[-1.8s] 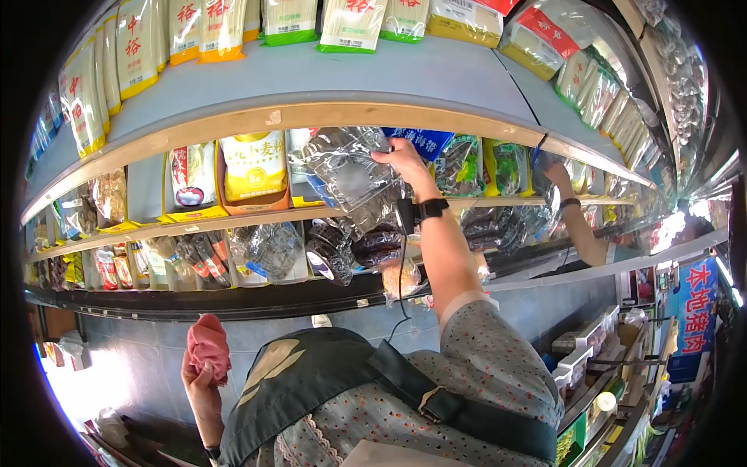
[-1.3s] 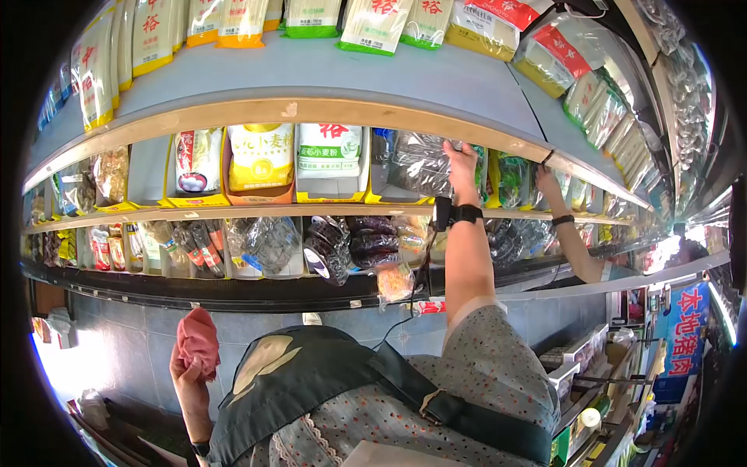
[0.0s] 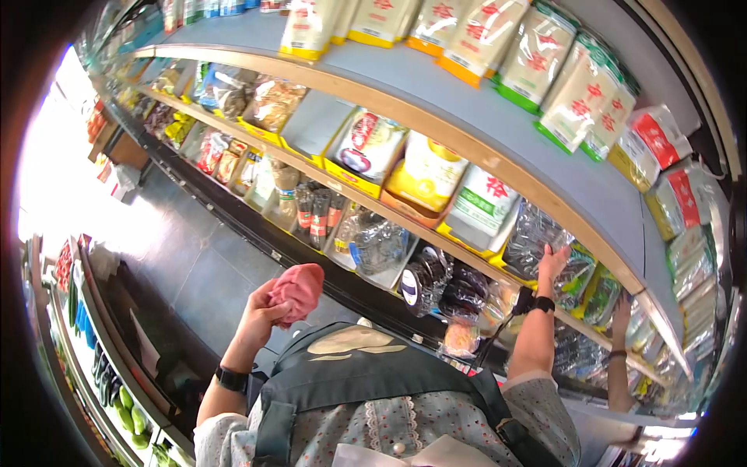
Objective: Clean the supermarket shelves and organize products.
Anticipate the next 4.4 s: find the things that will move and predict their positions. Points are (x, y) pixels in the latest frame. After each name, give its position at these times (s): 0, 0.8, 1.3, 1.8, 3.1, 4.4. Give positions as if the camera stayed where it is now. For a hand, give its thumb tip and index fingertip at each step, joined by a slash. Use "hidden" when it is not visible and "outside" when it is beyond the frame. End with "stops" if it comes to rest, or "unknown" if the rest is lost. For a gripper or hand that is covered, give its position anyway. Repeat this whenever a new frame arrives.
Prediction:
pink cleaning cloth: (296, 292) (210, 298) (146, 304) (129, 282) (99, 188) (189, 118)
left hand: (292, 301)/(294, 283) (206, 304)/(209, 289) (144, 311)/(146, 295) (126, 281)/(131, 273) (96, 176)/(106, 171) (192, 112)/(205, 96)
right hand: (546, 242)/(564, 240) (519, 253)/(532, 248) (312, 256)/(319, 252) (208, 232)/(213, 226) (96, 193)/(98, 178) (232, 65)/(243, 53)

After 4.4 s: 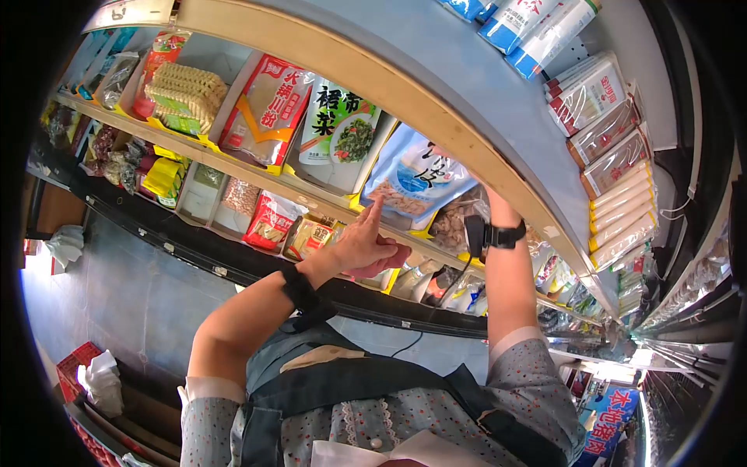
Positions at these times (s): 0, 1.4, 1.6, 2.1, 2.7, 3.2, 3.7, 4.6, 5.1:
pink cleaning cloth: (383, 258) (335, 193) (326, 189) (328, 190) (324, 221) (277, 244) (273, 256) (309, 224) (310, 241)
green and white wakame packet: (340, 126) (344, 117) (339, 112) (342, 119) (353, 138) (350, 141) (347, 137) (346, 147) (343, 138)
blue dried shrimp packet: (417, 175) (438, 169) (438, 169) (438, 169) (438, 169) (438, 169) (438, 169) (438, 169) (418, 178)
left hand: (394, 249)/(379, 194) (337, 178)/(308, 141) (331, 173)/(304, 133) (330, 183)/(296, 130) (329, 211)/(307, 153) (281, 230)/(263, 185) (275, 243)/(260, 204) (317, 210)/(316, 160) (316, 229)/(315, 181)
right hand: (462, 160)/(474, 138) (362, 78)/(378, 75) (351, 95)/(368, 79) (351, 111)/(368, 99) (367, 144)/(374, 135) (375, 151)/(400, 133) (360, 129)/(373, 114) (374, 165)/(403, 133) (443, 151)/(465, 139)

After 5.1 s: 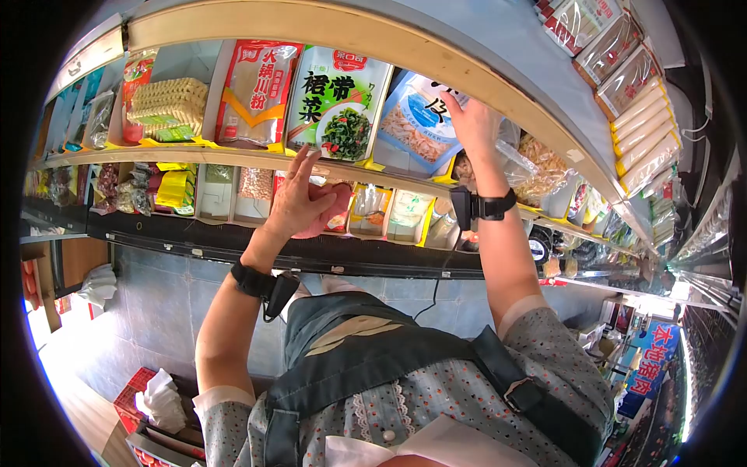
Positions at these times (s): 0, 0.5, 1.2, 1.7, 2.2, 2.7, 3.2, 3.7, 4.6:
pink cleaning cloth: (326, 208) (315, 230) (320, 228) (292, 255) (169, 315) (122, 365) (87, 335) (64, 275) (103, 321)
left hand: (329, 195)/(318, 148) (316, 215)/(301, 174) (322, 215)/(305, 180) (287, 230)/(289, 229) (149, 295)/(163, 281) (113, 359)/(122, 356) (78, 338)/(86, 337) (60, 286)/(64, 293) (77, 297)/(81, 303)
right hand: (443, 88)/(462, 72) (438, 93)/(444, 71) (426, 95)/(439, 71) (393, 131)/(397, 101) (168, 320)/(157, 286) (102, 349)/(110, 347) (69, 308)/(81, 313) (60, 237)/(64, 239) (102, 307)/(105, 303)

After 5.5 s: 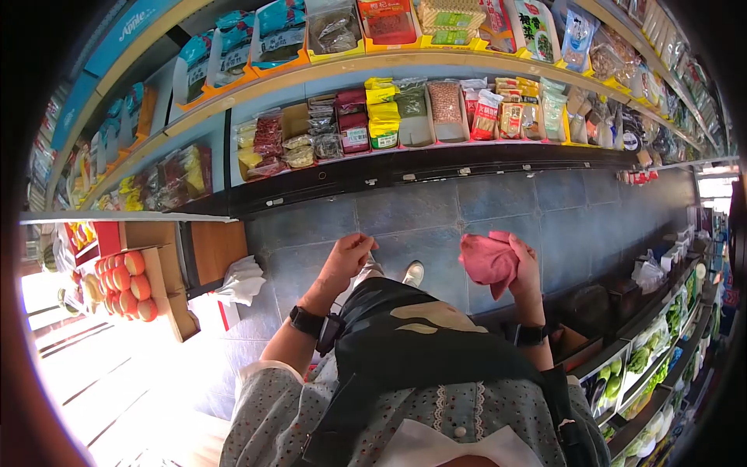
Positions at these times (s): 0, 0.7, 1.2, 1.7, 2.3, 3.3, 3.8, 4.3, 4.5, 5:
pink cleaning cloth: (489, 260) (429, 217) (363, 186) (342, 184) (341, 190) (360, 208) (390, 234) (380, 227) (377, 215) (349, 186)
zip bag of dried red chilies: (268, 135) (265, 133) (279, 144) (302, 177) (279, 176) (326, 211) (350, 181) (348, 185) stops
left hand: (371, 237)/(375, 247) (264, 142)/(261, 143) (277, 138)/(259, 134) (292, 179)/(282, 166) (272, 169)/(266, 163) (311, 205)/(312, 192) (338, 179)/(340, 163) (335, 179)/(341, 169) (333, 183)/(341, 174) (338, 185)/(341, 174)
right hand: (513, 233)/(496, 232) (447, 185)/(435, 192) (379, 158)/(375, 172) (358, 156)/(356, 169) (355, 166)/(352, 176) (377, 189)/(371, 194) (406, 220)/(400, 226) (396, 216)/(391, 222) (387, 207)/(384, 211) (358, 178)/(357, 182)

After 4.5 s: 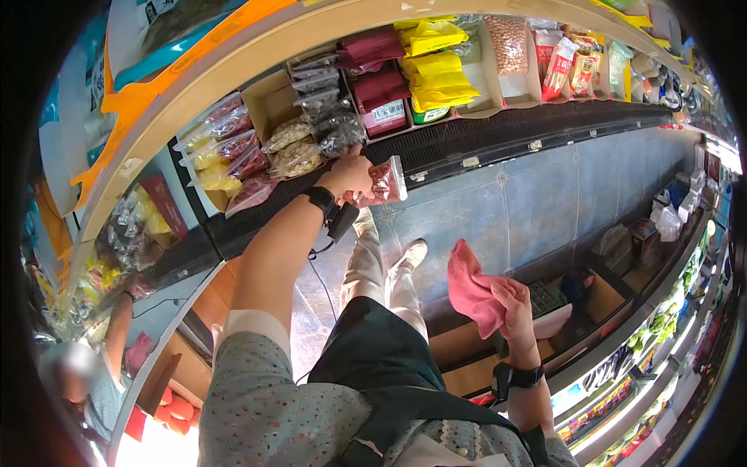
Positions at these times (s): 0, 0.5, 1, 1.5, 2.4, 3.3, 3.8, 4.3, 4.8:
pink cleaning cloth: (476, 291) (430, 257) (432, 257) (437, 262) (457, 266) (567, 383) (571, 413) (532, 445) outside
zip bag of dried red chilies: (381, 183) (384, 185) (375, 186) (359, 175) (354, 160) (529, 375) (582, 408) (583, 417) outside
left hand: (365, 195)/(370, 173) (374, 198)/(373, 176) (363, 194)/(359, 180) (349, 187)/(342, 174) (342, 171)/(342, 146) (529, 388)/(538, 349) (586, 415)/(594, 389) (580, 426)/(591, 406) outside/(537, 464)
right hand: (494, 282)/(483, 277) (448, 246)/(440, 243) (450, 245)/(442, 243) (457, 250)/(449, 248) (473, 255)/(463, 252) (592, 378)/(585, 363) (591, 411)/(591, 400) (545, 447)/(552, 439) outside

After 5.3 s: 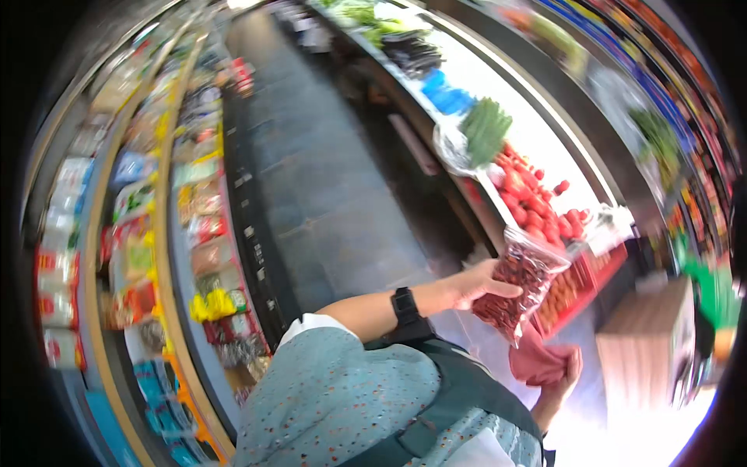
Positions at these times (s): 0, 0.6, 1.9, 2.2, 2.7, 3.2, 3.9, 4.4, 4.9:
pink cleaning cloth: (538, 361) (572, 411) (671, 327) (689, 299) (695, 254) (690, 196) (663, 136) (641, 97) (657, 90)
zip bag of dried red chilies: (519, 286) (596, 378) (673, 309) (690, 283) (692, 239) (687, 183) (657, 124) (633, 87) (657, 85)
left hand: (520, 291)/(531, 273) (602, 381)/(607, 377) (672, 311)/(670, 302) (686, 286)/(684, 282) (689, 242)/(687, 239) (682, 184)/(678, 181) (656, 124)/(654, 125) (631, 88)/(630, 89) (631, 73)/(631, 72)
right hand: (577, 349)/(562, 350) (594, 387)/(597, 376) (676, 311)/(675, 303) (694, 285)/(693, 279) (695, 241)/(694, 234) (690, 184)/(688, 178) (660, 125)/(656, 120) (637, 86)/(632, 81) (661, 85)/(659, 84)

